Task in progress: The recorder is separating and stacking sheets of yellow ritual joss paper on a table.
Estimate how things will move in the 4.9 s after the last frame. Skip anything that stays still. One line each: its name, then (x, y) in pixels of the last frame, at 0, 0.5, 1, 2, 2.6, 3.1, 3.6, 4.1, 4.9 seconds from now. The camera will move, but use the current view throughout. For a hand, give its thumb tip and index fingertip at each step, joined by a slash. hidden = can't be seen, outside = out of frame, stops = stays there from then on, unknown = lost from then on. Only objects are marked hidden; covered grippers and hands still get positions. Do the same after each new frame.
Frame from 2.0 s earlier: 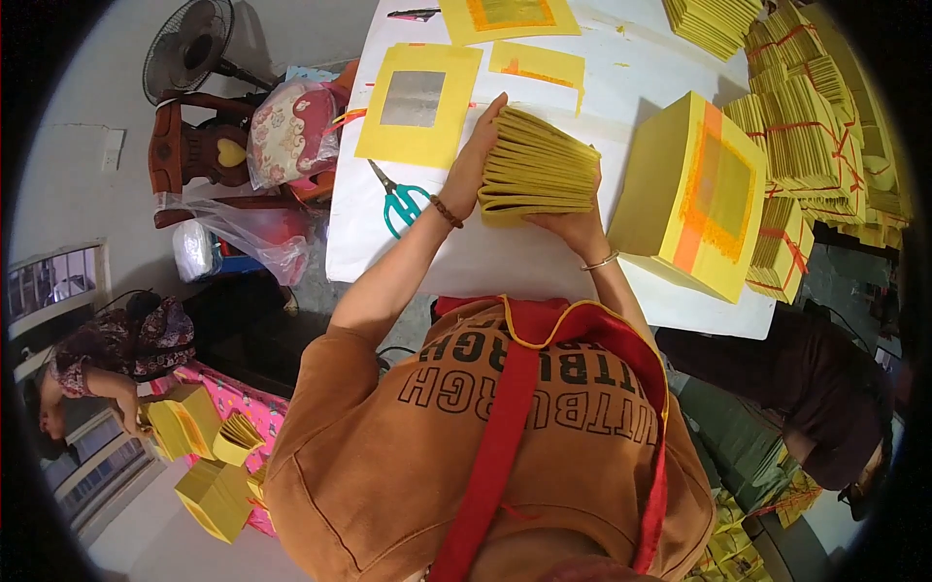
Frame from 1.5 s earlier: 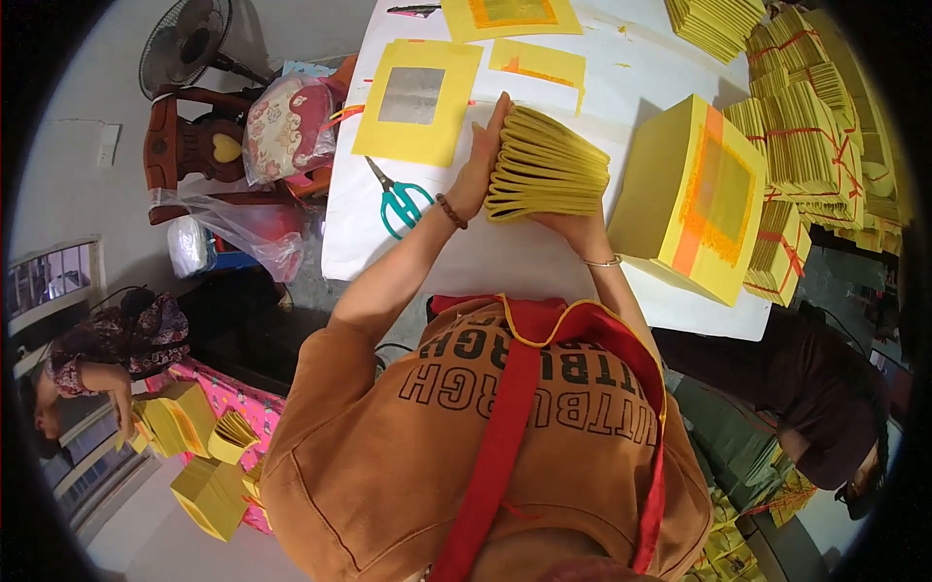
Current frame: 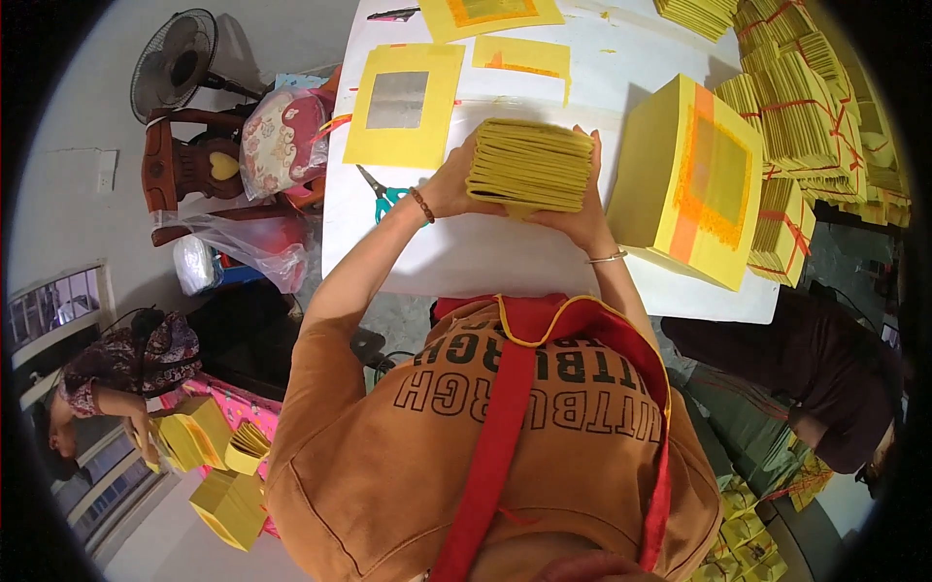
stack of folded yellow joss paper: (529, 166) (524, 160) (526, 164) (518, 179) (506, 167) (514, 174) (531, 178) (525, 165) (520, 159)
left hand: (505, 215)/(506, 133) (508, 206)/(502, 141) (502, 214)/(506, 164) (501, 197)/(538, 116) (468, 182)/(461, 116) (475, 197)/(472, 133) (514, 198)/(545, 97) (504, 184)/(530, 115) (500, 216)/(495, 151)
right hand: (525, 215)/(598, 134) (518, 203)/(565, 134) (520, 202)/(561, 148) (537, 199)/(568, 141) (530, 214)/(584, 144) (535, 213)/(566, 169) (534, 210)/(562, 166) (534, 220)/(589, 161) (508, 195)/(547, 143)

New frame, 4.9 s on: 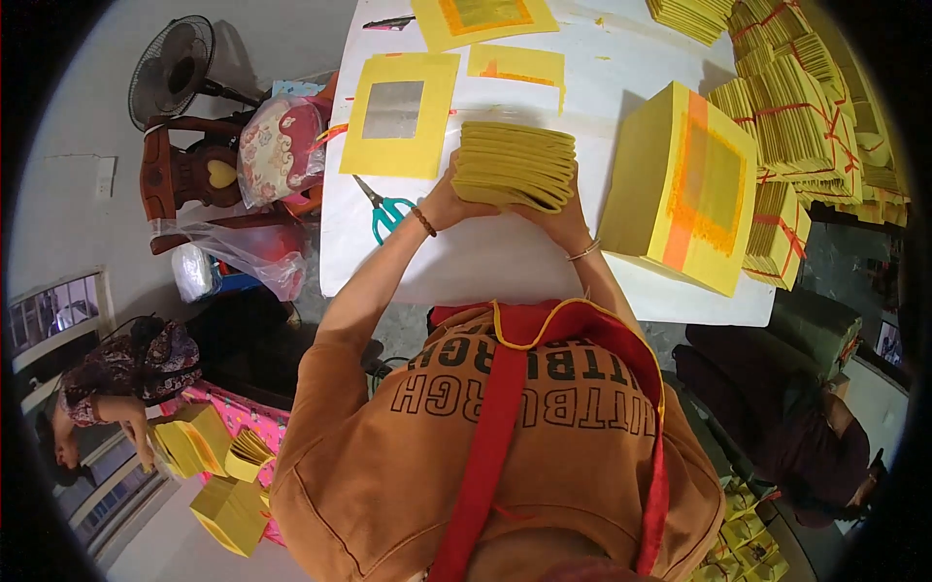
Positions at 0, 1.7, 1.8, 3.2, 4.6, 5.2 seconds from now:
left hand: (496, 222)/(490, 157) (498, 215)/(469, 128) (498, 216)/(468, 128) (498, 206)/(474, 130) (479, 210)/(465, 140) (474, 211)/(451, 161)
right hand: (504, 202)/(542, 149) (592, 178)/(580, 130) (595, 172)/(579, 128) (512, 220)/(567, 142) (539, 190)/(557, 148) (573, 178)/(572, 145)

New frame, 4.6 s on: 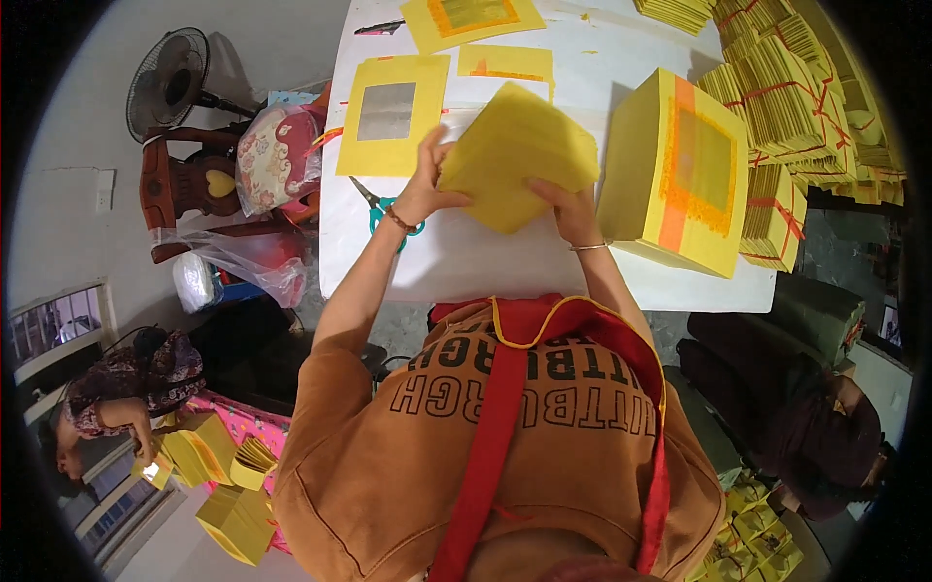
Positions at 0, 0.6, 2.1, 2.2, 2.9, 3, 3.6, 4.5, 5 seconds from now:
stack of folded yellow joss paper: (515, 156) (492, 159) (510, 160) (509, 157) (509, 175) (508, 175) (510, 169) (513, 156) (510, 158)
left hand: (473, 207)/(457, 140) (468, 209)/(443, 161) (437, 176)/(409, 120) (450, 176)/(422, 123) (484, 219)/(454, 137) (488, 224)/(455, 136) (491, 226)/(474, 159) (489, 215)/(480, 149) (494, 216)/(443, 105)
right hand: (530, 182)/(546, 141) (564, 170)/(562, 139) (550, 190)/(555, 158) (551, 188)/(554, 158) (524, 227)/(554, 137) (513, 226)/(546, 134) (502, 220)/(524, 162) (504, 202)/(529, 153) (504, 200)/(530, 153)

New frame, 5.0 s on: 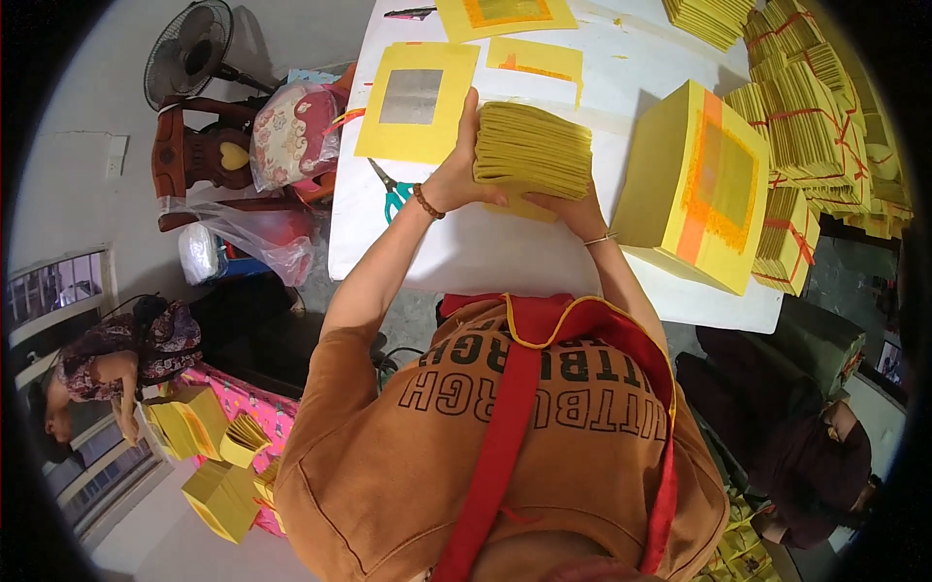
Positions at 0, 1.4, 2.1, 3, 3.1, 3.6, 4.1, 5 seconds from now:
stack of folded yellow joss paper: (533, 154) (527, 155) (540, 164) (514, 154) (517, 153) (520, 165) (531, 171) (517, 155)
left hand: (513, 211)/(472, 95) (497, 211)/(488, 129) (524, 195)/(576, 116) (478, 170)/(436, 78) (482, 176)/(448, 85) (482, 194)/(466, 103) (513, 206)/(560, 129) (494, 202)/(493, 138)
right hand: (523, 196)/(553, 152) (520, 194)/(549, 147) (516, 192)/(550, 140) (538, 208)/(562, 150) (540, 207)/(569, 153) (540, 210)/(568, 165) (538, 207)/(566, 161) (522, 197)/(552, 143)

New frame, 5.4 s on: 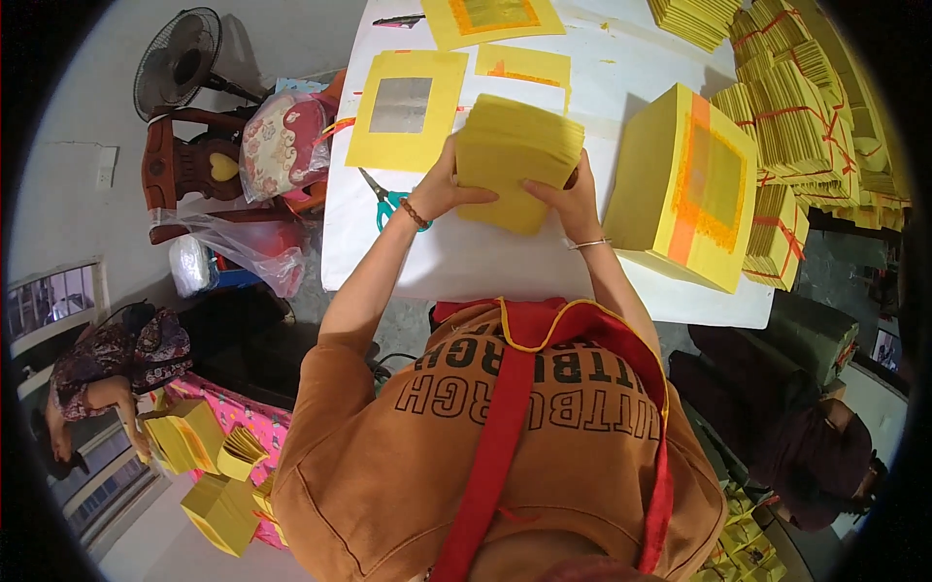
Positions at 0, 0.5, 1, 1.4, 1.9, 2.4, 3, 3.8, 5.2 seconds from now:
stack of folded yellow joss paper: (517, 160) (511, 122) (509, 133) (518, 178) (517, 174) (513, 162) (513, 136) (536, 131) (507, 97)
left hand: (493, 207)/(489, 143) (535, 196)/(486, 138) (490, 155)/(455, 121) (473, 148)/(487, 127) (488, 153)/(486, 133) (495, 144)/(473, 119) (490, 121)/(470, 110) (510, 134)/(467, 132) (468, 103)/(442, 111)
right hand: (521, 183)/(550, 145) (497, 175)/(546, 138) (485, 206)/(500, 150) (533, 182)/(569, 148) (523, 187)/(548, 157) (519, 172)/(548, 149) (569, 152)/(563, 147) (550, 157)/(576, 141) (544, 103)/(546, 89)

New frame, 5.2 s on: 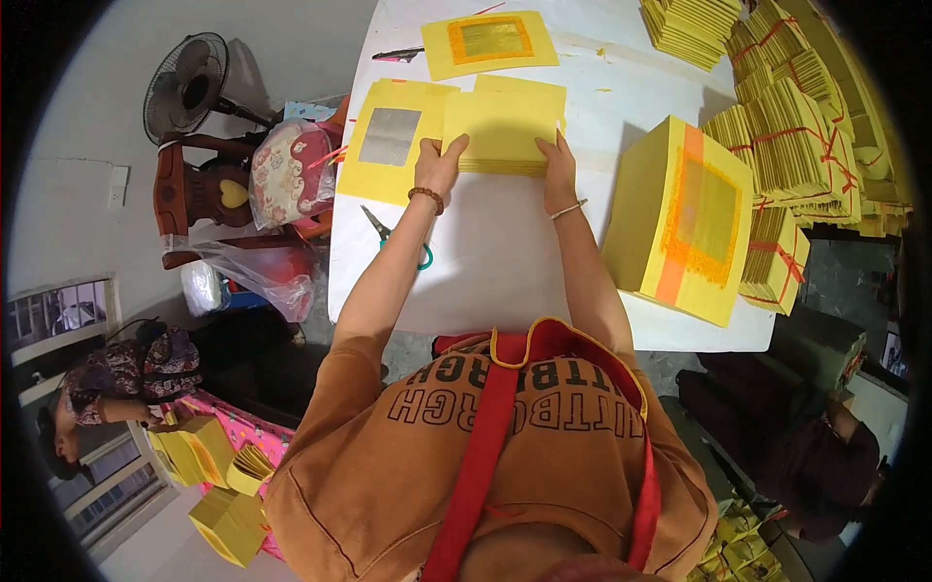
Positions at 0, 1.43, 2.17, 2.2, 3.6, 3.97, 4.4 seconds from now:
tall stack of gold-foil joss paper sheets: (686, 220) (686, 220) (668, 209) (665, 209) (697, 236) stops
left hand: (464, 140)/(439, 146) (501, 175)/(504, 164) (589, 203)/(599, 195) (590, 205)/(600, 197) (649, 296)/(660, 286) (653, 285)/(648, 274) (656, 275)/(648, 264)
right hand: (537, 138)/(540, 121) (548, 314)/(550, 280) (737, 248)/(715, 217) (727, 247)/(705, 220) (736, 286)/(717, 266) (744, 287)/(715, 265) (751, 277)/(718, 265)

